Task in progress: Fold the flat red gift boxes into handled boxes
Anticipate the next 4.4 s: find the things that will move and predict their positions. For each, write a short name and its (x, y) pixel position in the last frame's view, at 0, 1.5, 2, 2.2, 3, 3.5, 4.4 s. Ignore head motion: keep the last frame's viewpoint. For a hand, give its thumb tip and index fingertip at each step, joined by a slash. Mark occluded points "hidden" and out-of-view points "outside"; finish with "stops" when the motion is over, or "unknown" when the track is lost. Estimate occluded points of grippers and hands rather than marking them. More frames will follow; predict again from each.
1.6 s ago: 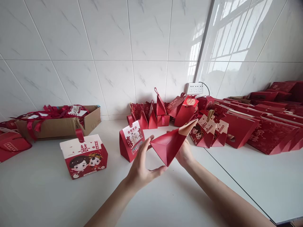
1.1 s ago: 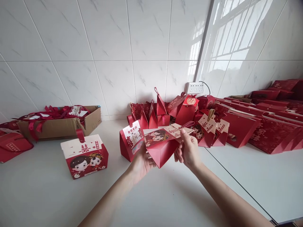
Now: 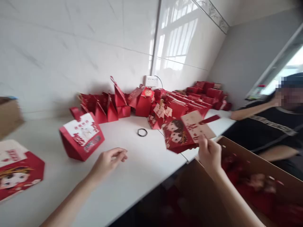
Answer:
red gift box with cartoon couple and cream flap: (186, 132) (213, 158) hidden hidden hidden hidden hidden
red gift box with window and white card: (83, 137) (83, 137) (83, 137) (83, 137) (91, 136) (118, 149) (119, 154)
left hand: (128, 153)/(127, 155) (123, 155)/(124, 161) (121, 156)/(126, 156) (100, 146)/(101, 136) (87, 137)/(84, 137) (112, 147)/(113, 140) (113, 155)/(113, 150)
right hand: (197, 135)/(200, 149) (202, 156)/(202, 161) unknown

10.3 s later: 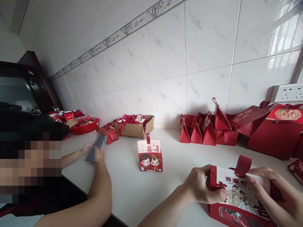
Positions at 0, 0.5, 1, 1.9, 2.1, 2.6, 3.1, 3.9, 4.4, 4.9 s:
red gift box with window and white card: (239, 197) (238, 200) (233, 194) (235, 195) (234, 195) (235, 199) (240, 207) (240, 205) (241, 205) (242, 208)
left hand: (228, 195)/(224, 181) (227, 193)/(222, 180) (223, 187)/(220, 181) (220, 184)/(219, 179) (220, 184)/(219, 180) (221, 175)/(217, 176) (228, 177)/(225, 167) (223, 178)/(243, 171) stops
right hand: (246, 178)/(245, 178) (247, 174)/(245, 177) (246, 172)/(245, 176) (245, 172)/(243, 173) (245, 171)/(242, 173) (244, 177)/(243, 181) (243, 181)/(243, 185) (242, 181)/(238, 180) (242, 182)/(242, 185) (241, 182)/(242, 185)

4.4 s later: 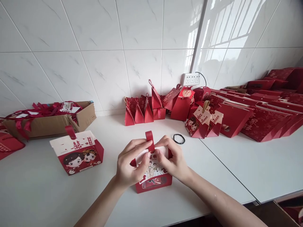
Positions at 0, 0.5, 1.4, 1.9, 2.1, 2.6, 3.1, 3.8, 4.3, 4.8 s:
left hand: (146, 152)/(154, 142) (147, 151)/(155, 141) (148, 151)/(155, 142) (148, 152)/(156, 143) (148, 151)/(147, 135) (151, 153)/(149, 157) (150, 151)/(147, 156) (151, 152)/(146, 158) stops

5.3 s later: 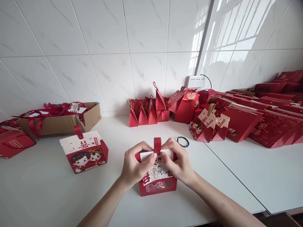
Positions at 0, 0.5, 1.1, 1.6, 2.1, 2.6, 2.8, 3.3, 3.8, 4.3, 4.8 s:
red gift box with window and white card: (158, 173) (157, 172) (157, 172) (148, 157) (160, 133) (156, 132) (150, 139) (158, 137) (155, 134) (155, 130) (151, 124)
left hand: (155, 152)/(151, 157) (155, 152)/(151, 158) (155, 152)/(153, 157) (142, 139)/(138, 141) (153, 147)/(145, 131) (153, 151)/(142, 129) (137, 133)/(139, 131) (141, 134)/(146, 140) (136, 132)/(142, 132) (143, 138)/(142, 132) (152, 144)/(149, 131)
right hand: (161, 150)/(160, 154) (162, 150)/(161, 155) (163, 149)/(161, 154) (155, 154)/(154, 140) (173, 132)/(172, 125) (171, 134)/(168, 129) (170, 131)/(163, 141) (176, 126)/(175, 143) (160, 138)/(159, 146) (166, 135)/(164, 131) (170, 133)/(165, 124)

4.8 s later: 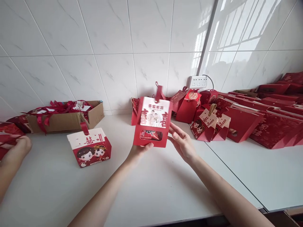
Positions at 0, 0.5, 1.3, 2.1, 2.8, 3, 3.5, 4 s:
red gift box with window and white card: (153, 122) (150, 122) (172, 142) (159, 130) (160, 136) (159, 134) (157, 135) (151, 136)
left hand: (154, 141)/(151, 129) (156, 144)/(155, 131) (157, 151)/(146, 132) (154, 147)/(148, 133) (144, 129)/(149, 138) (146, 131)/(143, 133) (146, 135)/(142, 135) (151, 139)/(140, 123)
right hand: (171, 131)/(167, 122) (168, 136)/(164, 124) (177, 129)/(169, 123) (173, 133)/(171, 131) (174, 128)/(173, 144) (179, 125)/(175, 140) (170, 133)/(171, 142) (166, 136)/(161, 135)

